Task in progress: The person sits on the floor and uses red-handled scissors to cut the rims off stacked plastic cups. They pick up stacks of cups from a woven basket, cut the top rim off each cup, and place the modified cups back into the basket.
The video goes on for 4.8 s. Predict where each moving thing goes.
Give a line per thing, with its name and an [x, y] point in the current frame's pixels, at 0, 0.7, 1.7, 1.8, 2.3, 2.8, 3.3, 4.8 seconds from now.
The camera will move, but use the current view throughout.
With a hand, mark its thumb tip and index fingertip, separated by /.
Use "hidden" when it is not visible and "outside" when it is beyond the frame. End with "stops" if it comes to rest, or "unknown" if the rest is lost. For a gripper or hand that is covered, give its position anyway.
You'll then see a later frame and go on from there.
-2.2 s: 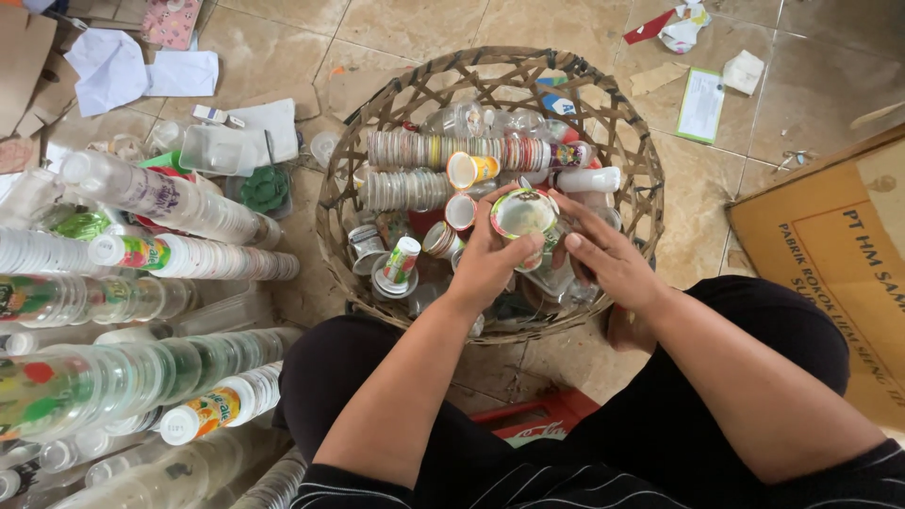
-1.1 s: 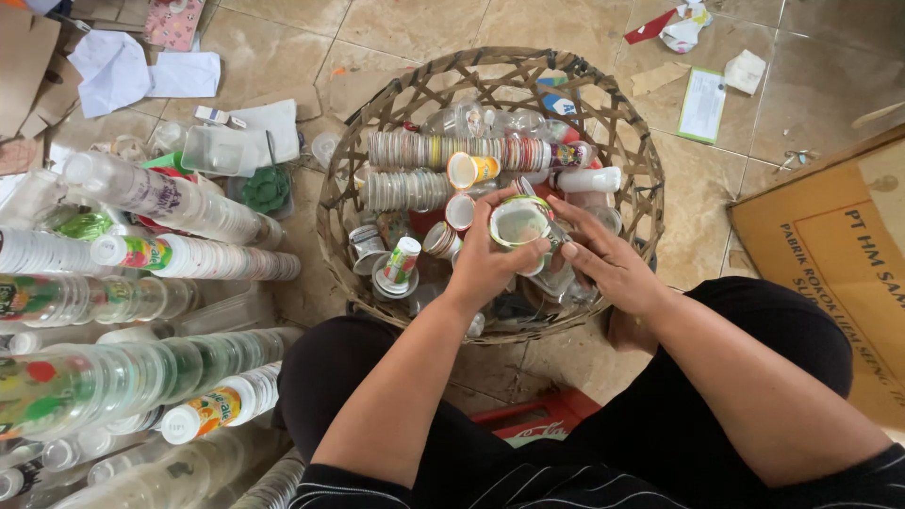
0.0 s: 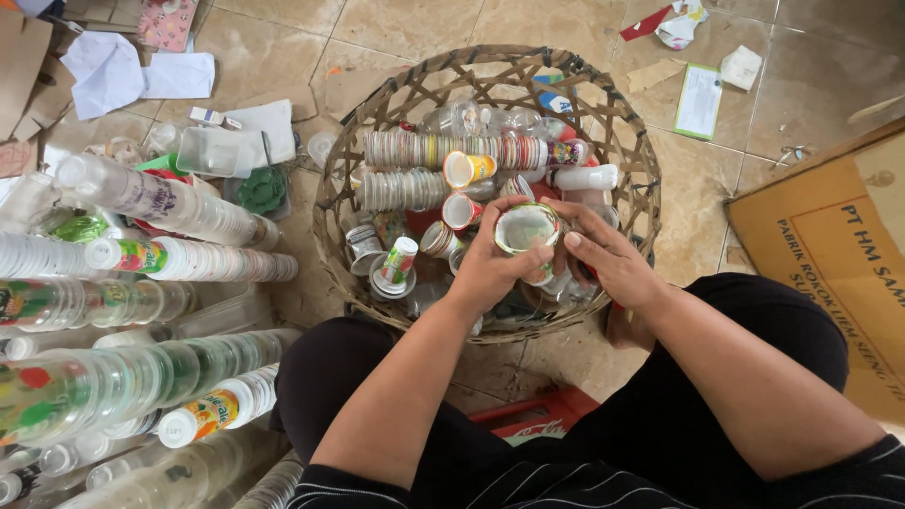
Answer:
left hand: [553, 259]/[524, 202] [544, 247]/[515, 192] [556, 257]/[525, 202] [553, 255]/[525, 201] [543, 244]/[508, 196] [548, 247]/[513, 197] [551, 256]/[522, 201] [543, 249]/[514, 199]

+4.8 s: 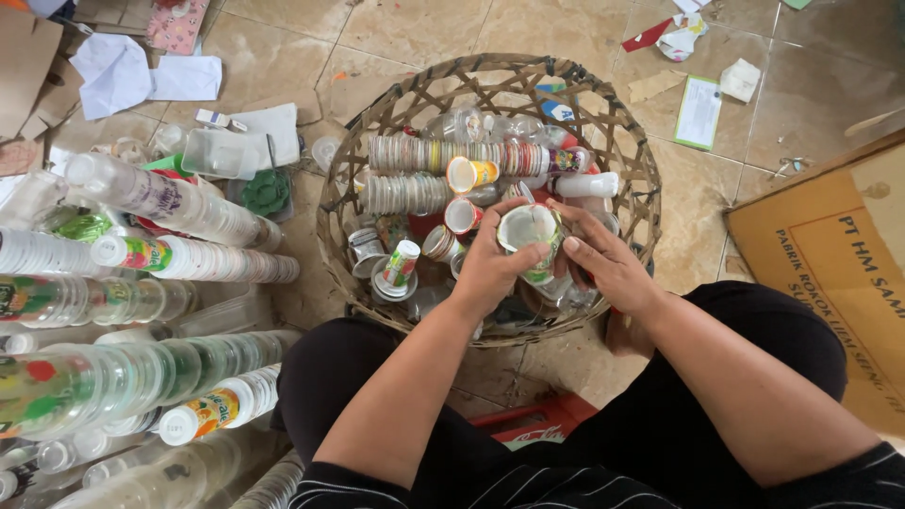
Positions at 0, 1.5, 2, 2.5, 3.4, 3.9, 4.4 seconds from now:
white cup with pale green label: [530, 236] [519, 239] [527, 240] [512, 233] [517, 236] stops
red-handled cutting tool: hidden [610, 277] [599, 283] [578, 274] [562, 256] stops
left hand: [548, 252]/[520, 202] [547, 265]/[522, 199] [552, 283]/[520, 203] [532, 235]/[512, 189] [524, 239]/[513, 202] [536, 255]/[505, 203] [547, 268]/[513, 209]
right hand: [570, 240]/[552, 206] [585, 238]/[562, 208] [570, 261]/[546, 222] [558, 278]/[537, 235] [551, 267]/[536, 234] stops

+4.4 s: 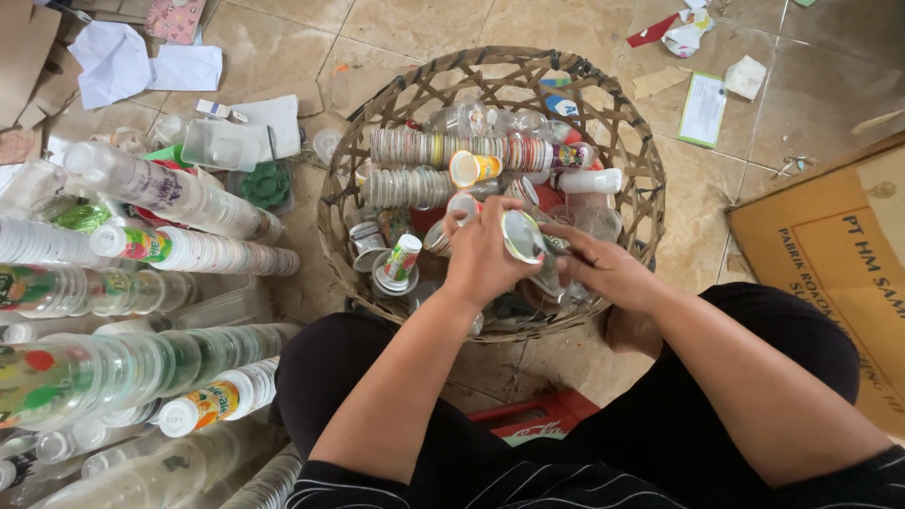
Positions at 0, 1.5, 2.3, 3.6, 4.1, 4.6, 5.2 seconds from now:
left hand: [552, 266]/[518, 207] [553, 273]/[524, 216] [548, 283]/[534, 233] [551, 258]/[522, 192] [554, 263]/[527, 199] stops

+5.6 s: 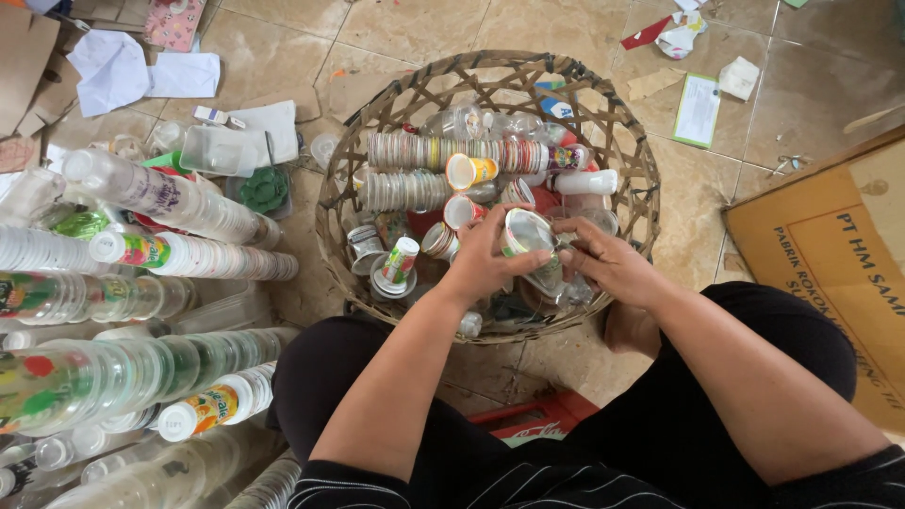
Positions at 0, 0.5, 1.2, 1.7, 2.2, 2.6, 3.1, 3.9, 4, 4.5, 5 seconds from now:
white cup with pale green label: [526, 238] [525, 241] [525, 232] [527, 247] [520, 272] [518, 285] [512, 294] [510, 247] [512, 239] [517, 212] [415, 236]
red-handled cutting tool: [568, 246] [569, 245] [571, 247] [572, 248] [569, 251] [566, 258] [559, 262] [601, 259] [599, 245] [578, 257] [528, 301]
left hand: [546, 263]/[528, 212] [549, 261]/[538, 213] [547, 251]/[514, 190] [547, 270]/[527, 220] [531, 257]/[534, 251] [525, 253]/[535, 258] [506, 232]/[554, 280] [501, 228]/[510, 221] [504, 229]/[509, 214] [495, 263]/[478, 225] [364, 338]/[354, 303]
right hand: [566, 253]/[550, 231] [566, 252]/[549, 226] [567, 254]/[549, 222] [570, 259]/[550, 226] [569, 262]/[547, 231] [567, 271]/[542, 237] [560, 265]/[537, 240] [566, 221]/[555, 213] [562, 221]/[562, 214] [551, 218]/[554, 217] [504, 250]/[479, 246]

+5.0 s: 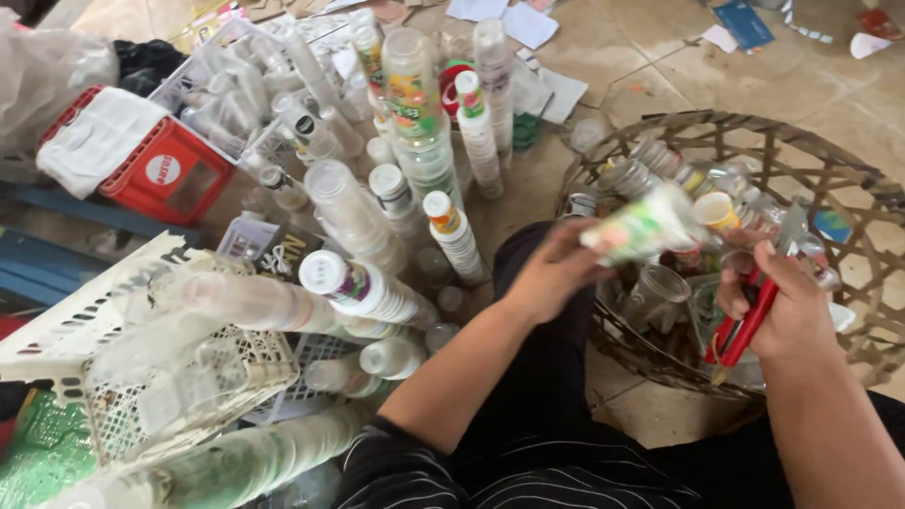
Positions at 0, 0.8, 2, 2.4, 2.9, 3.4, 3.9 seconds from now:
white cup with pale green label: [641, 228] [432, 214] [394, 250] stops
red-handled cutting tool: [754, 304] [771, 322] [781, 356] [792, 355] [766, 341] [767, 336] [783, 334]
white cup with bright green and red label: [604, 240] [604, 240] hidden [588, 251] [708, 278] [736, 282] [741, 257]
left hand: [595, 251]/[596, 227] [443, 222]/[421, 195] [603, 255]/[600, 231] [589, 252]/[578, 234] [688, 258]/[662, 253] [714, 317]/[738, 268] [729, 291]/[731, 243]
right hand: [767, 250]/[740, 240] [769, 270]/[753, 268] [768, 304]/[762, 304] [772, 316]/[763, 315] [727, 314]/[746, 281] [732, 308]/[746, 291] [784, 293]/[765, 278]

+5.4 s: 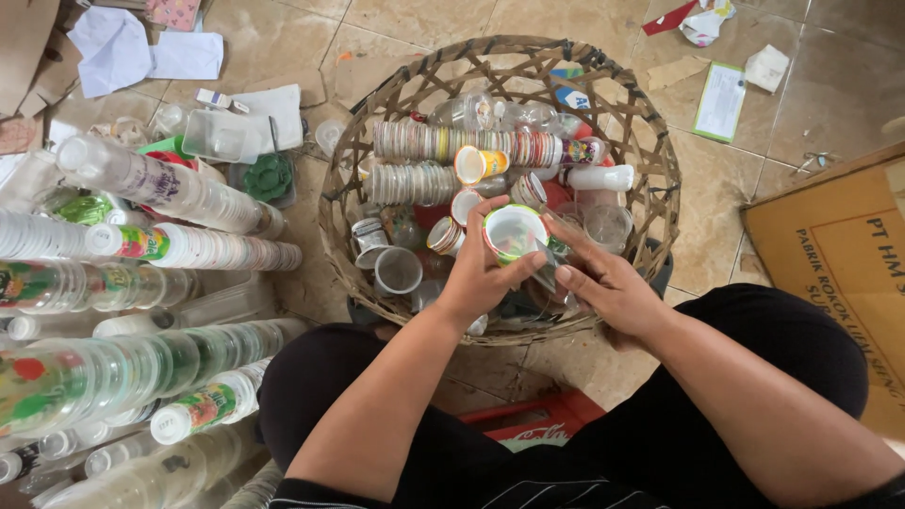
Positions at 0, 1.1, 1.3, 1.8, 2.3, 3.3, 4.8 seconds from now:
red-handled cutting tool: [566, 260] [568, 257] [571, 255] [569, 251] [571, 250] [576, 248] [576, 242]
right hand: [563, 270]/[549, 222] [564, 259]/[546, 216] [564, 255]/[545, 218] [569, 252]/[551, 220] [573, 253]/[555, 213] [576, 253]/[558, 213] [573, 237]/[552, 203]

